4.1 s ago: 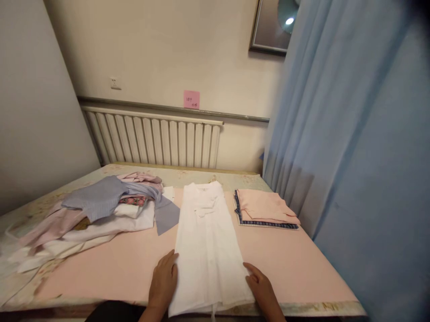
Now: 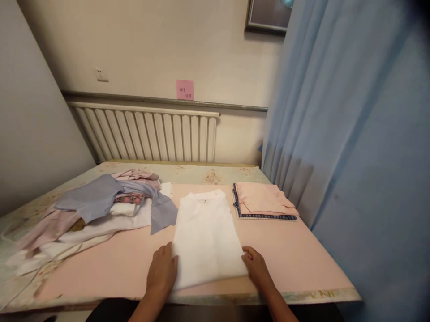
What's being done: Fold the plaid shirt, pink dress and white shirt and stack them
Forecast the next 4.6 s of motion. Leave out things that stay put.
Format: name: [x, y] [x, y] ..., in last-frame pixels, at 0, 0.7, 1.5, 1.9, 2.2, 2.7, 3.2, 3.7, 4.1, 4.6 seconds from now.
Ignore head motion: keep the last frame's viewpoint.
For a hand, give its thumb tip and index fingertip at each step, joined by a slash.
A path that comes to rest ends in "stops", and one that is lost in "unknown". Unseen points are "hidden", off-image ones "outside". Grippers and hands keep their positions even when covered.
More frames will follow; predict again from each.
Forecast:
left hand: [174, 256]/[173, 246] [202, 251]/[202, 237] stops

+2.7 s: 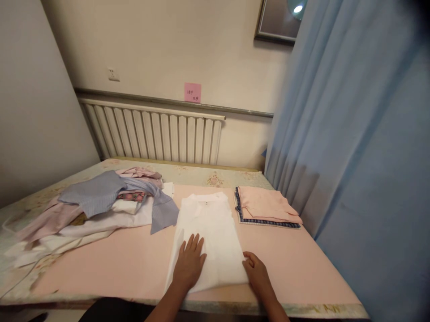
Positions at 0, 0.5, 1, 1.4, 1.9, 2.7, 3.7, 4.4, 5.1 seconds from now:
left hand: [202, 254]/[204, 239] [202, 254]/[203, 239] [202, 253]/[203, 239] [202, 253]/[203, 239] [202, 253]/[203, 239] [202, 253]/[204, 239] [201, 255]/[204, 240] [194, 252]/[201, 240] [194, 248]/[196, 234]

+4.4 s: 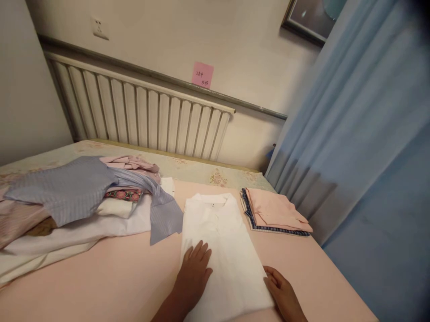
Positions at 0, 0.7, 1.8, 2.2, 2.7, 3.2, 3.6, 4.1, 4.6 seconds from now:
left hand: [206, 267]/[213, 251] [205, 262]/[206, 244] [214, 281]/[217, 260] [214, 280]/[218, 258] [206, 265]/[207, 246] [204, 262]/[206, 243] stops
right hand: [264, 277]/[259, 270] [268, 272]/[265, 264] [241, 267]/[237, 249] [241, 266]/[237, 249] unknown

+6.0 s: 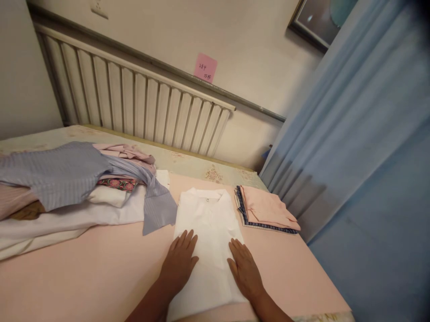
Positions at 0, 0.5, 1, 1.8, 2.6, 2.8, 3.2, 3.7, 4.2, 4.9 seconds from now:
left hand: [192, 254]/[197, 237] [192, 254]/[197, 237] [192, 254]/[198, 237] [192, 254]/[198, 237] [192, 254]/[197, 237] [193, 254]/[198, 237] [193, 255]/[197, 237] [193, 254]/[198, 237] [190, 257]/[193, 239] [214, 279]/[215, 257]
right hand: [231, 259]/[229, 243] [231, 259]/[228, 244] [231, 259]/[229, 244] [232, 259]/[229, 244] [206, 268]/[204, 246] [205, 261]/[204, 240] [213, 251]/[214, 232] [228, 247]/[230, 232] [231, 254]/[233, 239] [232, 274]/[231, 254]

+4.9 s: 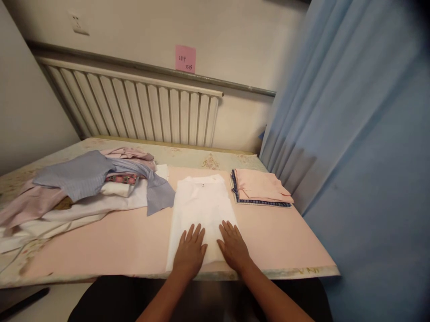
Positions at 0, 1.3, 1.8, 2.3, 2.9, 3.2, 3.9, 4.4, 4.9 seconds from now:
left hand: [204, 244]/[205, 229] [191, 234]/[190, 220] [191, 229]/[189, 215] [189, 224]/[184, 212] stops
right hand: [220, 240]/[219, 226] [203, 256]/[201, 238] [202, 229]/[202, 215] [214, 223]/[217, 211] [216, 226]/[219, 214] stops

